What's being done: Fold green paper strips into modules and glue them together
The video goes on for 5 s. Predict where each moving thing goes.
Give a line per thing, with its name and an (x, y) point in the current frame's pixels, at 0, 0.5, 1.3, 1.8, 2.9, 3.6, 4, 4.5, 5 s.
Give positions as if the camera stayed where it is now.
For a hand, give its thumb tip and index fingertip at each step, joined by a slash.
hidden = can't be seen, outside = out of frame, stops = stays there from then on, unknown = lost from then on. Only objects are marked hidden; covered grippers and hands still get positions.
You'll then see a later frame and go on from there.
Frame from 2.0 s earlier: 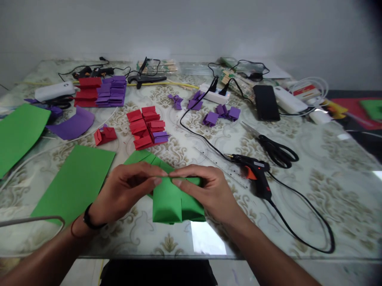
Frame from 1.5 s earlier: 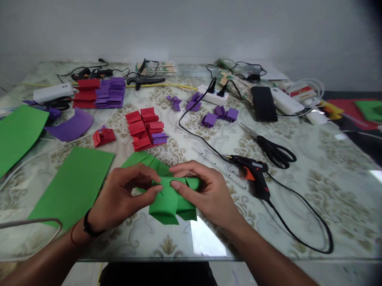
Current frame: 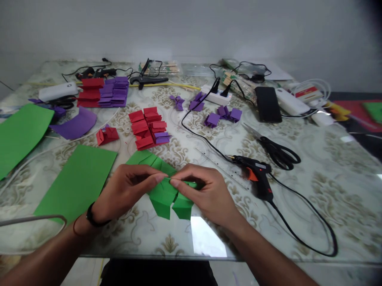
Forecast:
green folded paper module: (171, 199) (168, 198) (168, 200) (175, 198) (172, 158) (166, 168) (163, 174) (165, 175) (164, 177)
left hand: (165, 177)/(169, 182) (167, 180)/(165, 184) (163, 177)/(161, 186) (168, 192)/(169, 179) (162, 175)/(155, 171) (170, 180)/(164, 170) (167, 179)/(163, 184) (168, 179)/(153, 153) (167, 176)/(161, 176)
right hand: (170, 180)/(170, 186) (169, 178)/(170, 187) (172, 180)/(173, 185) (174, 179)/(174, 170) (176, 173)/(184, 164) (170, 180)/(184, 162) (167, 182)/(178, 188) (173, 171)/(179, 184) (169, 175)/(182, 188)

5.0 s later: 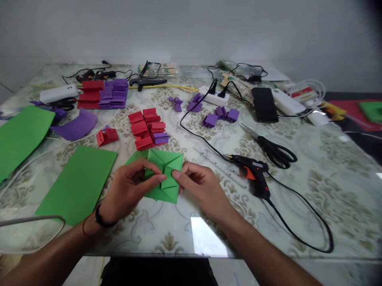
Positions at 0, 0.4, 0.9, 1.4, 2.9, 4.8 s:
green folded paper module: (164, 176) (162, 180) (163, 186) (162, 185) (160, 186) (161, 196)
left hand: (166, 175)/(161, 175) (168, 180)/(154, 154) (171, 186)/(166, 173) (169, 185)/(165, 171) (168, 180)/(162, 182) unknown
right hand: (168, 174)/(181, 187) (167, 174)/(179, 185) (165, 176)/(172, 185) (166, 175)/(172, 186) (165, 178)/(177, 188) (163, 184)/(177, 190)

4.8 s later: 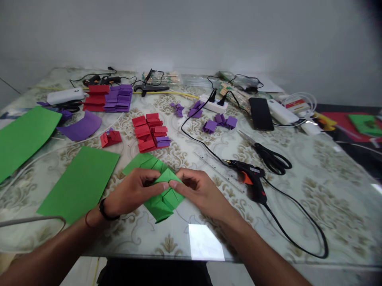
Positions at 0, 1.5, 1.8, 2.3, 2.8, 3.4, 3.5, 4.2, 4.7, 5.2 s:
green folded paper module: (164, 196) (170, 196) (169, 197) (168, 186) (165, 193) (167, 190) (167, 191) (168, 172) (168, 172) (168, 178)
right hand: (166, 184)/(179, 191) (171, 178)/(173, 183) (173, 179)/(175, 187) (177, 171)/(178, 176) (171, 180)/(175, 184) (165, 183)/(171, 188) (165, 183)/(173, 190) (173, 174)/(181, 182) stops

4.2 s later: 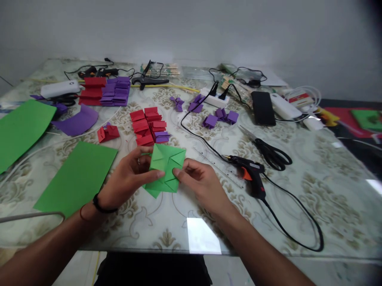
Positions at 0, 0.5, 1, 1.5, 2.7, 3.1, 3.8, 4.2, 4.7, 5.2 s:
green folded paper module: (165, 168) (165, 167) (165, 173) (166, 180) (168, 192) (168, 194) (174, 196) stops
black hot glue gun with orange trigger: (251, 172) (251, 172) (251, 172) (251, 172) (251, 172) (251, 172) (269, 177) (234, 209) (209, 206) (206, 206)
left hand: (166, 173)/(158, 156) (165, 168)/(163, 177) (164, 175)/(160, 183) (165, 173)/(151, 186) (170, 175)/(146, 184) (173, 185)/(169, 186) (166, 202)/(174, 204) (170, 205)/(180, 187) stops
right hand: (171, 170)/(179, 178) (169, 171)/(176, 178) (169, 172)/(177, 179) (168, 173)/(175, 180) (172, 170)/(175, 181) (231, 173)/(223, 171) (253, 194)/(254, 191) (211, 208)/(221, 218) (195, 208)/(204, 213) (194, 207)/(207, 212)

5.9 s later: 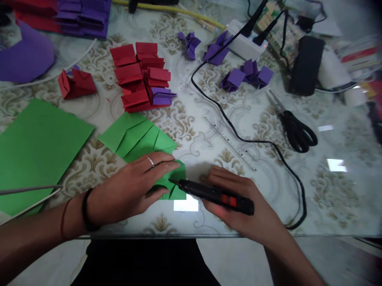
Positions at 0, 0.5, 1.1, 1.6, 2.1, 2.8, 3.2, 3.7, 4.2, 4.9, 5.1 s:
black hot glue gun with orange trigger: (218, 196) (223, 197) (226, 190) (227, 187) (228, 188) (224, 193) (242, 194) (245, 194) (240, 158) stops
left hand: (166, 187)/(183, 169) (166, 188)/(180, 168) (168, 188)/(181, 168) (167, 187)/(180, 167) (166, 184)/(182, 162) (165, 184)/(179, 173) (165, 184)/(177, 167) (166, 186)/(179, 172) (167, 185)/(174, 181) (166, 182)/(174, 177) (167, 181)/(175, 175)
right hand: (199, 195)/(218, 205) (204, 194)/(220, 203) (207, 186)/(225, 200) (209, 183)/(227, 199) (211, 185)/(216, 193) (208, 193)/(213, 197) (211, 190)/(222, 198) (214, 192)/(222, 200) (239, 168)/(242, 150) (188, 193)/(172, 182) (187, 192)/(172, 181)

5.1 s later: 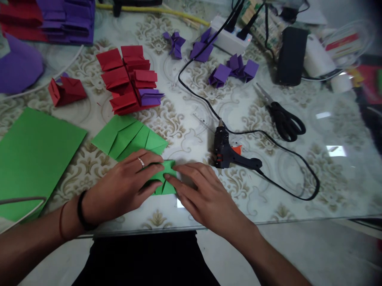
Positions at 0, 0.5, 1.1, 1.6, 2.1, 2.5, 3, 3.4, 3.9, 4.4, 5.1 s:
green folded paper module: (164, 178) (165, 178) (165, 177) (163, 178) (153, 183) (150, 185) (148, 185) (149, 184) (149, 183) (145, 172) (152, 182)
left hand: (160, 178)/(167, 172) (159, 182)/(167, 177) (157, 178)/(166, 176) (158, 180)/(164, 177) (163, 187)/(163, 164) (153, 171)/(158, 178) (155, 173)/(134, 190) (154, 172)/(130, 185) (156, 172)/(136, 184) (151, 162)/(134, 177) (153, 166)/(154, 173)
right hand: (181, 187)/(166, 178) (179, 187)/(164, 177) (182, 177)/(166, 169) (186, 170)/(174, 158) (169, 171)/(171, 176) (155, 168)/(157, 177) (156, 160)/(160, 173) (157, 161)/(166, 171) (165, 150)/(166, 155) (149, 174)/(171, 180) (157, 170)/(176, 179)

